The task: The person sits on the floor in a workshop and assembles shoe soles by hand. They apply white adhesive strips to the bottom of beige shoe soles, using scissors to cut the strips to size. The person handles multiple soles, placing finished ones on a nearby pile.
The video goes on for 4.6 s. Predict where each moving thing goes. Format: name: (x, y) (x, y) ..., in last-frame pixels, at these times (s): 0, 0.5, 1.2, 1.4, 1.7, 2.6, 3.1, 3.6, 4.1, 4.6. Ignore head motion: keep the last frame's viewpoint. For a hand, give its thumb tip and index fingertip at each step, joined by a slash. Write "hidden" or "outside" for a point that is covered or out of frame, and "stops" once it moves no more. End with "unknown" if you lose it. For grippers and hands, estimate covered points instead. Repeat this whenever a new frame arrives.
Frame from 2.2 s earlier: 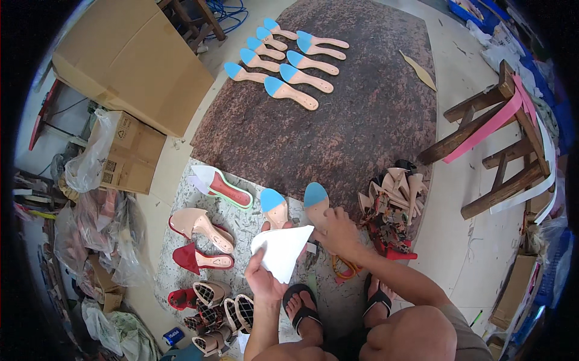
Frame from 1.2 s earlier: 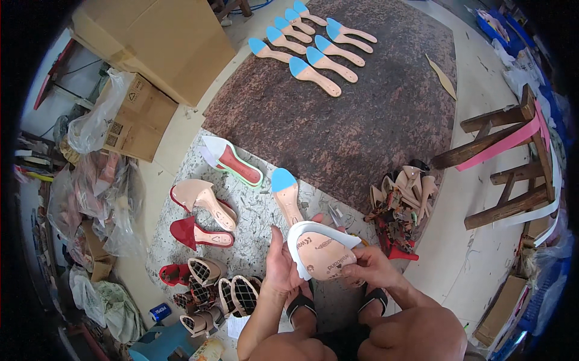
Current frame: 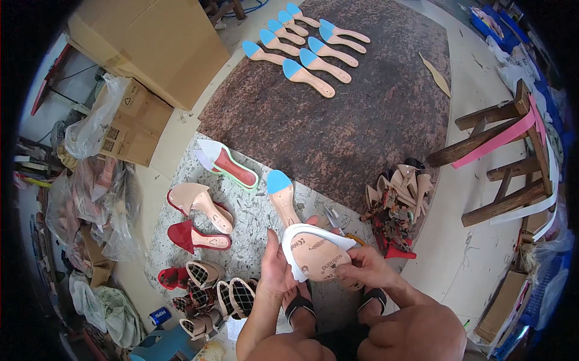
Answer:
beige sole with blue toe: (327, 262) (327, 261) (327, 254) (328, 251) (282, 206) (201, 240) stops
beige sole with blue toe: (282, 198) (282, 198) (282, 198) (282, 198) (283, 196) (286, 192) (355, 243) (324, 250) stops
white and beige toe cover piece: (303, 235) (304, 235) (302, 225) (302, 223) (285, 190) (180, 232) stops
white and beige toe cover piece: hidden hidden hidden hidden (226, 253) (227, 277) (298, 236) (305, 225) stops
right hand: (337, 270)/(332, 267) (336, 269)/(332, 268) (336, 260)/(327, 265) (333, 264)/(324, 266) (294, 239)/(282, 226) (290, 217)/(289, 200) (365, 251)/(353, 241) (341, 259)/(330, 256) stops

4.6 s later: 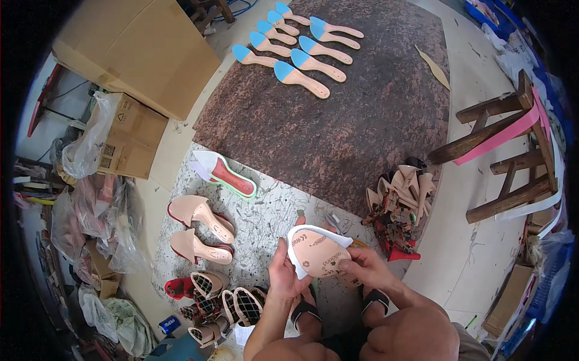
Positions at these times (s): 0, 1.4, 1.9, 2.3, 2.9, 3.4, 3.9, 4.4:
beige sole with blue toe: (325, 256) (325, 253) (336, 261) (330, 249) (316, 234) (310, 288) (282, 266) (218, 265)
white and beige toe cover piece: (305, 234) (306, 236) (324, 243) (329, 222) (317, 211) (298, 219) (281, 226) (199, 261)
left hand: (280, 237)/(305, 218) (318, 259)/(317, 248) (331, 268)/(330, 256) (315, 258)/(311, 248) (333, 254)/(322, 223) (311, 260)/(322, 235) (276, 261)/(282, 234) (222, 307)/(194, 298)
right hand: (341, 263)/(332, 262) (353, 251)/(353, 246) (346, 253)/(344, 252) (351, 238)/(342, 239) (338, 245)/(326, 241) (293, 233)/(297, 196) (363, 163)/(359, 157) (245, 271)/(245, 257)

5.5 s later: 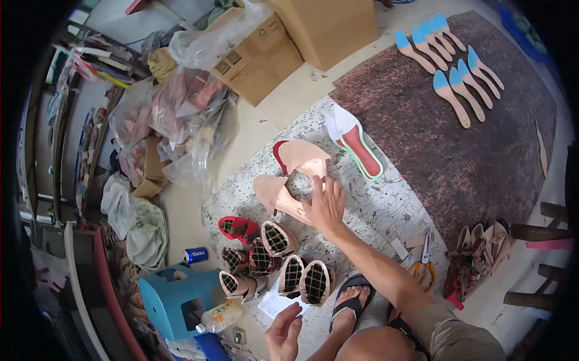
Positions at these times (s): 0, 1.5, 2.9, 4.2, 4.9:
beige sole with covered toe: (310, 165) (302, 155) hidden hidden (330, 149)
left hand: (299, 319)/(298, 307) (302, 313)/(303, 304) (463, 282)/(468, 271) (500, 332)/(514, 311) (543, 257)/(547, 243)
right hand: (306, 202)/(315, 179) (323, 171)/(318, 154) unknown

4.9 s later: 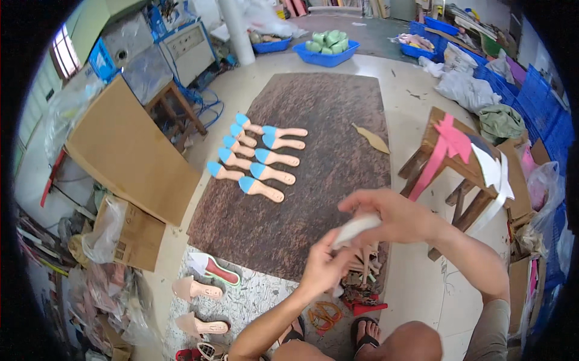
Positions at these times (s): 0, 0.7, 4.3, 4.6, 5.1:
long beige and white strip: (356, 229) (271, 249) (226, 266) (251, 232) (311, 229)
long beige and white strip: hidden (253, 236) (230, 281) (250, 248) (266, 238)
left hand: (357, 248)/(356, 234) (269, 247)/(264, 236) (258, 290)/(268, 295) (272, 266)/(279, 269) (263, 193)/(268, 199)
right hand: (357, 242)/(347, 214) (285, 237)/(288, 241) unknown

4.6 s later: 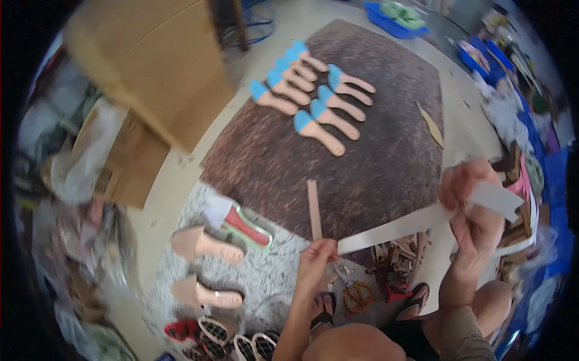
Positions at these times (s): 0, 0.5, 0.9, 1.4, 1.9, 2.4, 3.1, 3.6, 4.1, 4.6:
long beige and white strip: (421, 219) (462, 245) (398, 223) (375, 227) (357, 258) (355, 260) (305, 243) (293, 251) (299, 256) (287, 249)
long beige and white strip: (315, 215) (349, 203) stops
beige sole with blue toe: (319, 134) (319, 134) (317, 137) (316, 203) (323, 238) (331, 239) (332, 245) (332, 244) (343, 242) (333, 248)
left hand: (329, 241)/(334, 244) (309, 138)/(307, 146) (314, 140)/(314, 139) (305, 192)/(305, 189) (316, 228)/(325, 226) (323, 231)/(331, 226) (325, 248)/(319, 233) (313, 244)/(304, 232) (325, 255)/(312, 241) (311, 244)/(306, 237)
right hand: (470, 203)/(457, 153) (489, 220)/(489, 213) (409, 214)/(402, 215) (379, 219)/(372, 221) (344, 217)/(334, 221) (346, 222)/(336, 225) (350, 246)/(354, 235) (352, 249)/(351, 239) (345, 256)/(348, 249) (345, 255)/(340, 250)

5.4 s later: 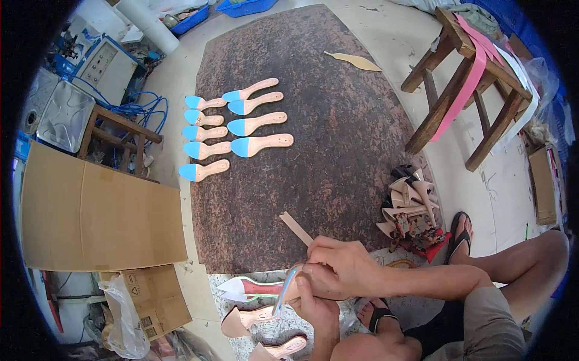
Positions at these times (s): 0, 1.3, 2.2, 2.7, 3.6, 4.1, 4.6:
long beige and white strip: (286, 291) (341, 287) (352, 291) (345, 280) (339, 265) (342, 269) (314, 281)
beige sole with blue toe: (306, 284) (295, 280) (310, 282) (316, 273) (285, 273) (285, 278) (271, 274)
left hand: (299, 279)/(301, 269) (291, 267)/(288, 260) (316, 271)/(313, 263) (297, 270)/(288, 245) (299, 274)/(305, 260) (295, 283)/(303, 268) (265, 268)/(284, 266)
right hand: (313, 270)/(319, 265) (334, 265)/(324, 258) (335, 277)/(333, 271) (328, 269)/(331, 267) (347, 268)/(338, 256) (353, 271)/(343, 263) (364, 305)/(330, 282)

